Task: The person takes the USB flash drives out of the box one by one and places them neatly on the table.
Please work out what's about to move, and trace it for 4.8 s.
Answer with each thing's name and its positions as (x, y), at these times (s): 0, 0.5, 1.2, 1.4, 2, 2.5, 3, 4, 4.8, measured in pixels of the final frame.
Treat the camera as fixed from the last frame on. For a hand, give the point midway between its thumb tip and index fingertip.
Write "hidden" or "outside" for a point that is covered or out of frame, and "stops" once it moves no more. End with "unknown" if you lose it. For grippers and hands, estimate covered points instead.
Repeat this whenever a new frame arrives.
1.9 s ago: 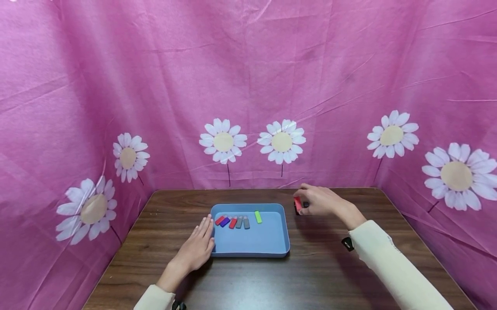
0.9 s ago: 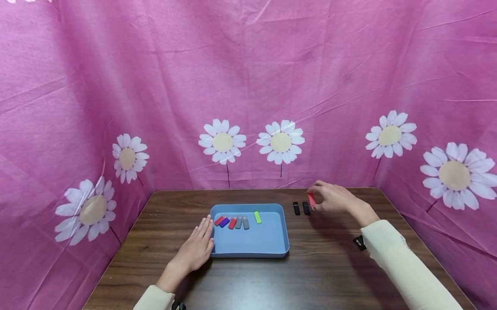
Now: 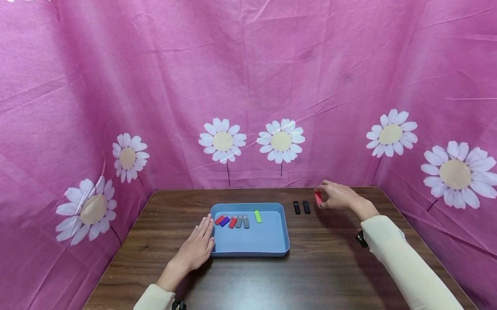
right hand: (324, 201) (325, 201) (324, 206) (323, 207) (322, 208) (323, 209) (324, 209) (315, 201) (288, 201)

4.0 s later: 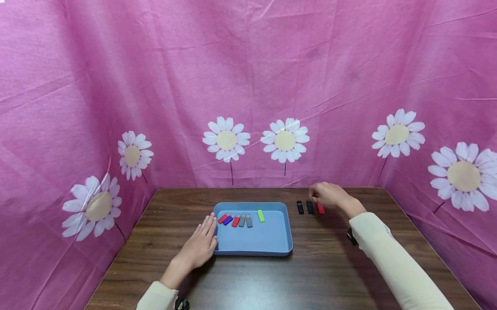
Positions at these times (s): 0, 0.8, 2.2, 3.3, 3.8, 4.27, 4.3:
right hand: (319, 201) (291, 200) (263, 213) (261, 221) stops

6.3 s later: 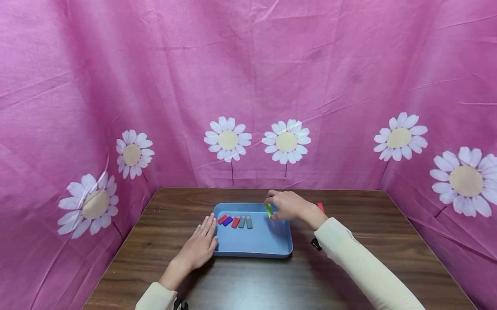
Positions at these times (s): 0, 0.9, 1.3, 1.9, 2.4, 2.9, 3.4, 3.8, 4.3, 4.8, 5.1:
lime green USB flash drive: (269, 209) (289, 204) (300, 202) (317, 201) (329, 202) (334, 203) (335, 204) (333, 208) stops
right hand: (273, 214) (292, 208) (304, 205) (321, 205) (334, 206) (339, 206) (340, 208) (340, 211) stops

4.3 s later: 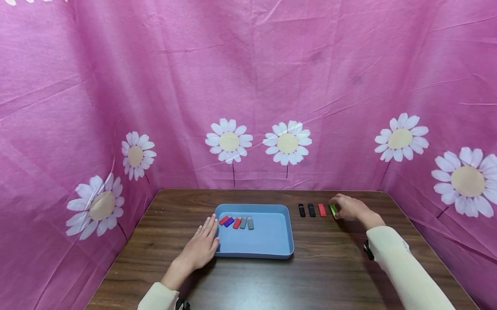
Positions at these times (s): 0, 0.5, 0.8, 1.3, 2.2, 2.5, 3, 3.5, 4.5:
right hand: (341, 213) (340, 214) (340, 214) (341, 212) (307, 204) (287, 204) (267, 204) (249, 206) (231, 215)

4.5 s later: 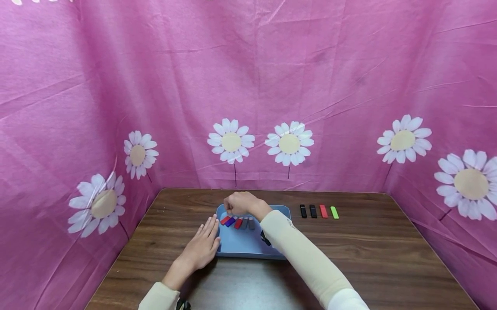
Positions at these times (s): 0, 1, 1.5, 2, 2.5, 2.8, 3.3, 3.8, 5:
red USB flash drive: (225, 220) (224, 221) (224, 221) (224, 222) (225, 221) (225, 221) (227, 219) (231, 216) (249, 212)
right hand: (232, 215) (229, 223) (227, 223) (227, 223) (227, 223) (227, 224) (228, 224) (233, 221) (251, 218)

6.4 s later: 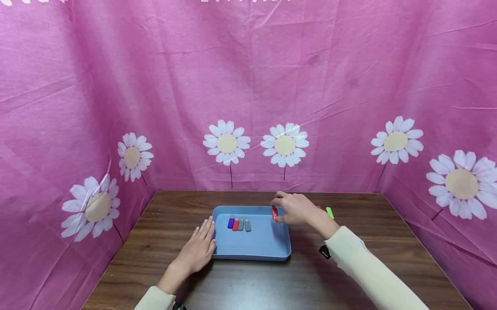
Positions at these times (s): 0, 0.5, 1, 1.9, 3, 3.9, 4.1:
red USB flash drive: (275, 212) (283, 214) (293, 217) (304, 225) (304, 236) stops
right hand: (277, 216) (287, 218) (297, 219) (308, 227) (308, 239) stops

